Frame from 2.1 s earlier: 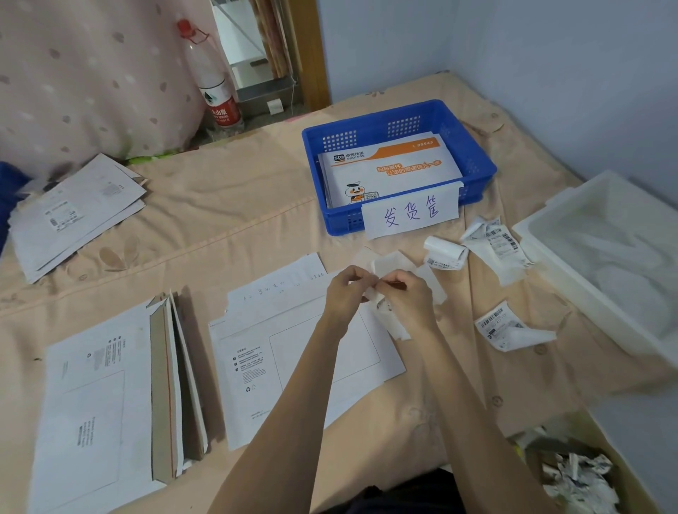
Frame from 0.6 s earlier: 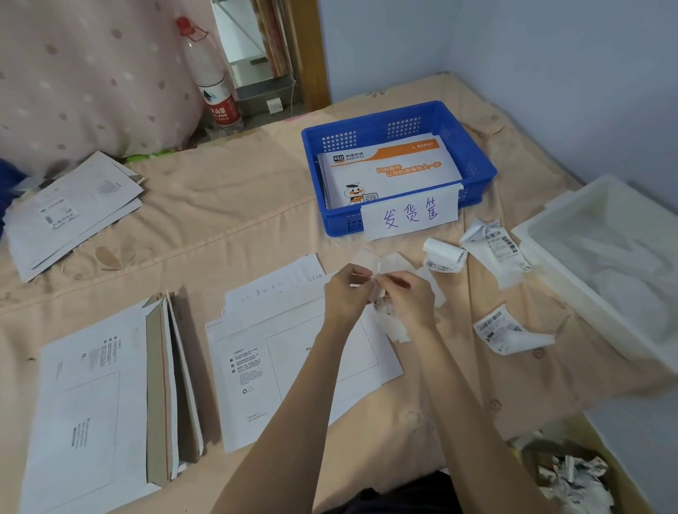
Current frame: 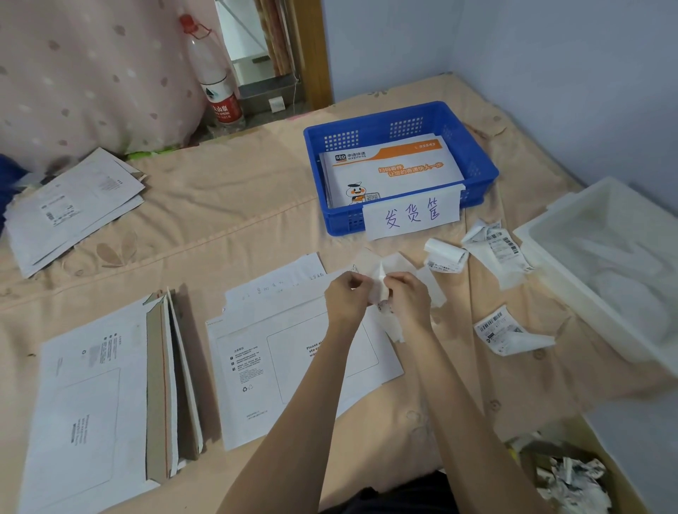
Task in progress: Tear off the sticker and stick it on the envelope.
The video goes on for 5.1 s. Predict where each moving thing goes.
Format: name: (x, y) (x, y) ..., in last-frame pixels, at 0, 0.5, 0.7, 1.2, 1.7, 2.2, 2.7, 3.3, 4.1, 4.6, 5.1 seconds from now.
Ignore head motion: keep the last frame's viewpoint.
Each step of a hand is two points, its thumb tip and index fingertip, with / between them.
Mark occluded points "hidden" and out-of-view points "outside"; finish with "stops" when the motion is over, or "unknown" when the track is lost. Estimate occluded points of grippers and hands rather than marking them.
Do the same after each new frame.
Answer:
white shipping label sticker: (380, 288) (376, 292) (376, 291) (375, 293) (376, 289) (372, 275) (366, 287) (375, 281) (374, 283) (376, 288) (375, 292)
translucent sticker backing paper: hidden hidden hidden (370, 290) (368, 285) (363, 283) (358, 281) (342, 287) (358, 280) (358, 287) (356, 291)
left hand: (366, 285)/(372, 286) (368, 277)/(370, 284) (365, 280)/(369, 289) (367, 278)/(368, 287) (357, 276)/(361, 283) (366, 264)/(365, 283) (351, 270)/(360, 284) (312, 275)/(346, 279) (360, 269)/(372, 274) (359, 276)/(362, 281) (356, 281)/(359, 287)
right hand: (392, 282)/(386, 281) (383, 278)/(381, 280) (387, 279)/(384, 281) (382, 272)/(381, 279) (381, 275)/(372, 280) (386, 264)/(378, 288) (378, 266)/(363, 283) (386, 259)/(377, 274) (379, 267)/(365, 272) (382, 275)/(370, 279) (380, 279)/(370, 286)

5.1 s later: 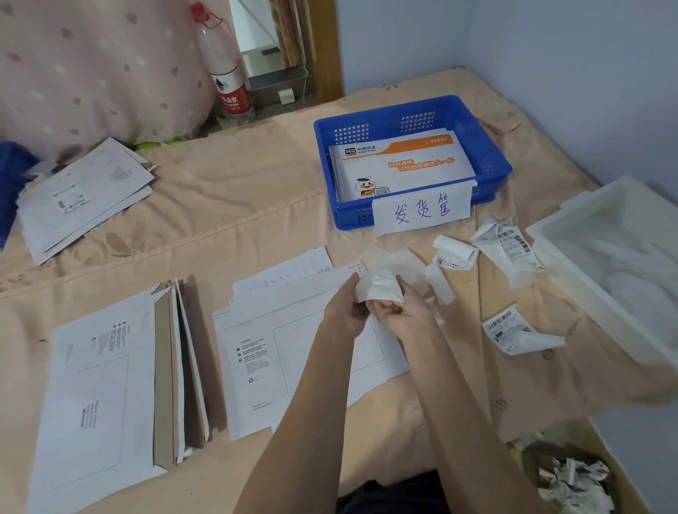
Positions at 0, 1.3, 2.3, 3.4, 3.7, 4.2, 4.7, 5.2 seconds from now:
white shipping label sticker: (383, 287) (378, 297) (373, 300) (375, 302) (377, 302) (378, 303) (380, 300) (384, 302)
translucent sticker backing paper: (363, 286) (352, 292) (342, 299) (334, 304) stops
left hand: (364, 276)/(367, 282) (347, 285)/(350, 290) (339, 291)/(341, 296) (326, 299)/(329, 304) (324, 299)/(327, 305) (319, 303)/(322, 308) stops
right hand: (388, 274)/(378, 281) (390, 287)/(395, 292) (386, 290)/(393, 296) (395, 293)/(403, 301) (398, 293)/(407, 302) (397, 294)/(405, 302) (398, 291)/(410, 301) (403, 291)/(415, 300)

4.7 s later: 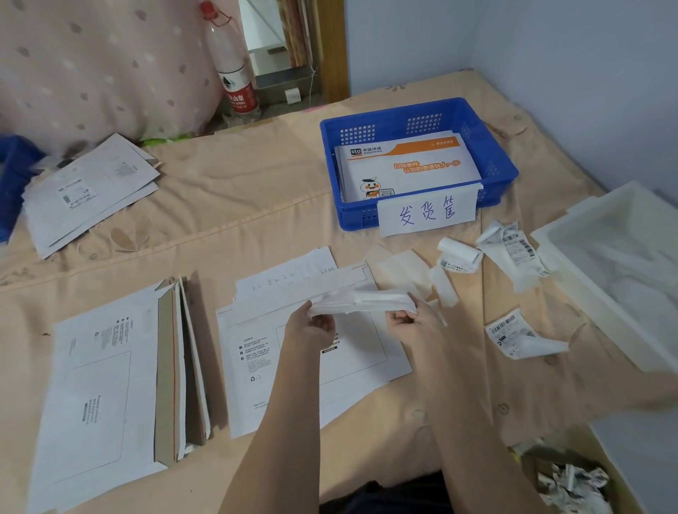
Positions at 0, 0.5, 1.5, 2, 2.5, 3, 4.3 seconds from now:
white shipping label sticker: (383, 301) (388, 303) (395, 304) (424, 289) (434, 273) (436, 260) (340, 331)
translucent sticker backing paper: (332, 304) (335, 305) (338, 306) (348, 288) (397, 273) (407, 271) (404, 303)
left hand: (320, 298)/(322, 305) (323, 300)/(324, 306) (324, 298)/(328, 304) (324, 282)/(311, 305) (407, 274)/(406, 274) (406, 279)/(408, 243) (326, 347)/(312, 329)
right hand: (402, 293)/(414, 303) (407, 293)/(419, 303) (417, 294)/(425, 302) (447, 281)/(453, 283) (458, 247)/(446, 244) (466, 241)/(452, 245) (351, 347)/(352, 337)

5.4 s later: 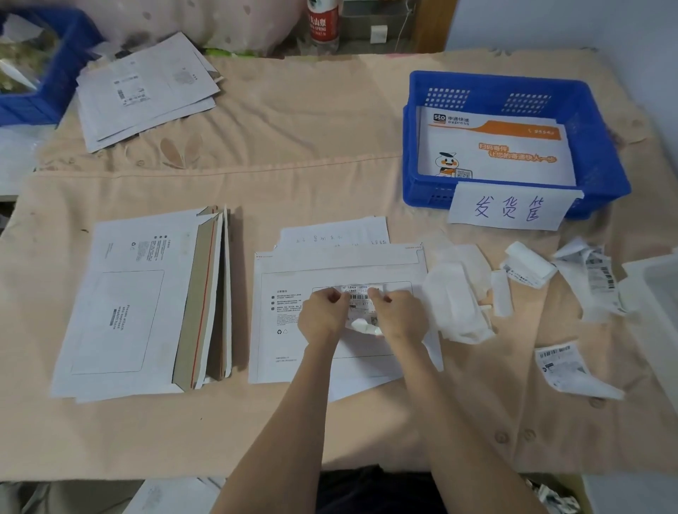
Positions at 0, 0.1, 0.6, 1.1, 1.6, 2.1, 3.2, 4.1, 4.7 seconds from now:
white shipping label sticker: (362, 311) (362, 310) (360, 310) (361, 310) (367, 310) (363, 316) (368, 330) (364, 324) hidden
white and orange courier envelope: (342, 313) (342, 313) (342, 313) (342, 313) (342, 313) (342, 313) (342, 313) (340, 322) (336, 299)
left hand: (343, 294)/(341, 312) (342, 294)/(341, 310) (340, 295)/(343, 306) (350, 286)/(343, 305) (347, 288)/(340, 308) (353, 342)/(347, 345) (346, 356)/(349, 345) (393, 330)/(388, 303) (403, 242)/(389, 237)
right hand: (375, 287)/(387, 316) (375, 286)/(386, 315) (376, 287)/(383, 310) (375, 288)/(386, 306) (377, 297)/(390, 314) (368, 312)/(378, 327) (377, 354)/(385, 330) (431, 322)/(433, 314) (403, 294)/(394, 299)

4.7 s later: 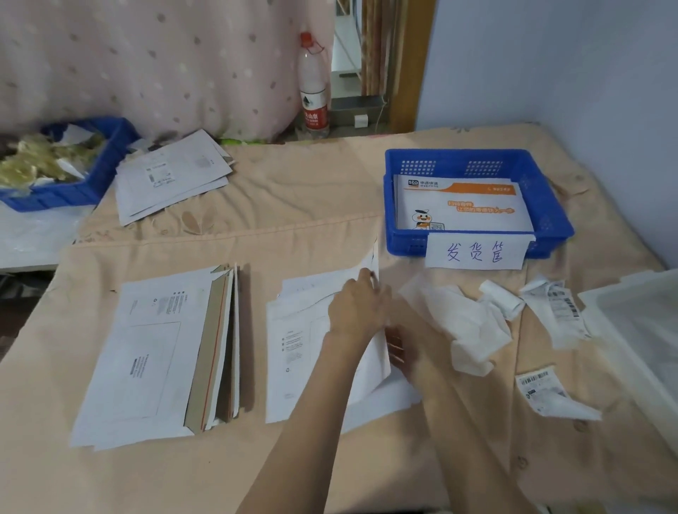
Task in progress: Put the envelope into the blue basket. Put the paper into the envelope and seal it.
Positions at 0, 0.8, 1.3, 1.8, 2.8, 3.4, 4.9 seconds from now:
white and orange courier envelope: (331, 337) (346, 309) (397, 309) (479, 195) (458, 210) (460, 205) (460, 205)
left hand: (379, 281)/(370, 279) (277, 291)/(277, 280) (323, 286)/(313, 281) (423, 172)/(398, 164) (419, 211)/(403, 194) (428, 175)/(431, 179) (142, 346)/(104, 340)
right hand: (390, 330)/(382, 334) (413, 291)/(423, 307) (474, 294)/(488, 303) (542, 182)/(548, 190) (501, 211)/(527, 200) (495, 180)/(497, 176) (219, 328)/(216, 335)

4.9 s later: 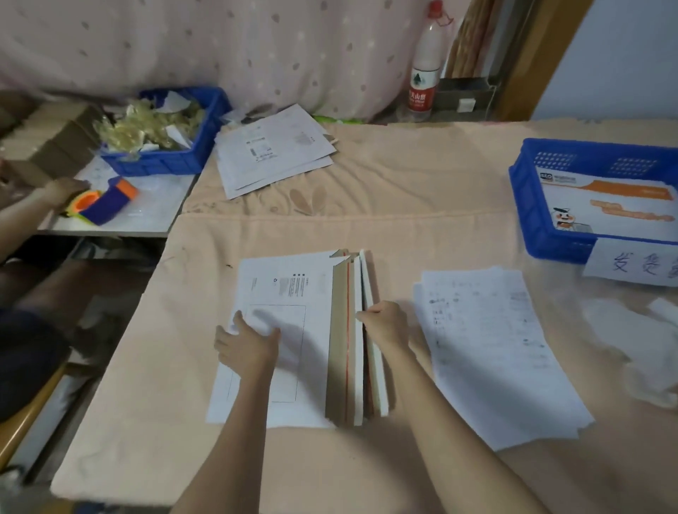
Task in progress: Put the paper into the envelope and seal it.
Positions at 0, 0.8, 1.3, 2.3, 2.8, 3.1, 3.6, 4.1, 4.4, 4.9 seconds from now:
white courier envelope with open flap: (284, 339) (322, 330) (347, 325) (344, 323) (344, 329) (342, 324) (358, 308) (367, 326) (363, 325) (358, 324)
handwritten paper sheet: (494, 350) (494, 350) (494, 350) (494, 350) (494, 350) (494, 350) (494, 350) (508, 357) (505, 356) (511, 351)
left hand: (276, 330)/(238, 318) (349, 313)/(293, 281) (394, 329)/(358, 284) (368, 302)/(379, 264) (379, 303)/(373, 256) (361, 293)/(370, 260) (393, 291)/(409, 261) (430, 311)/(444, 286) stops
right hand: (365, 321)/(369, 329) (379, 314)/(378, 306) (408, 313)/(409, 305) unknown

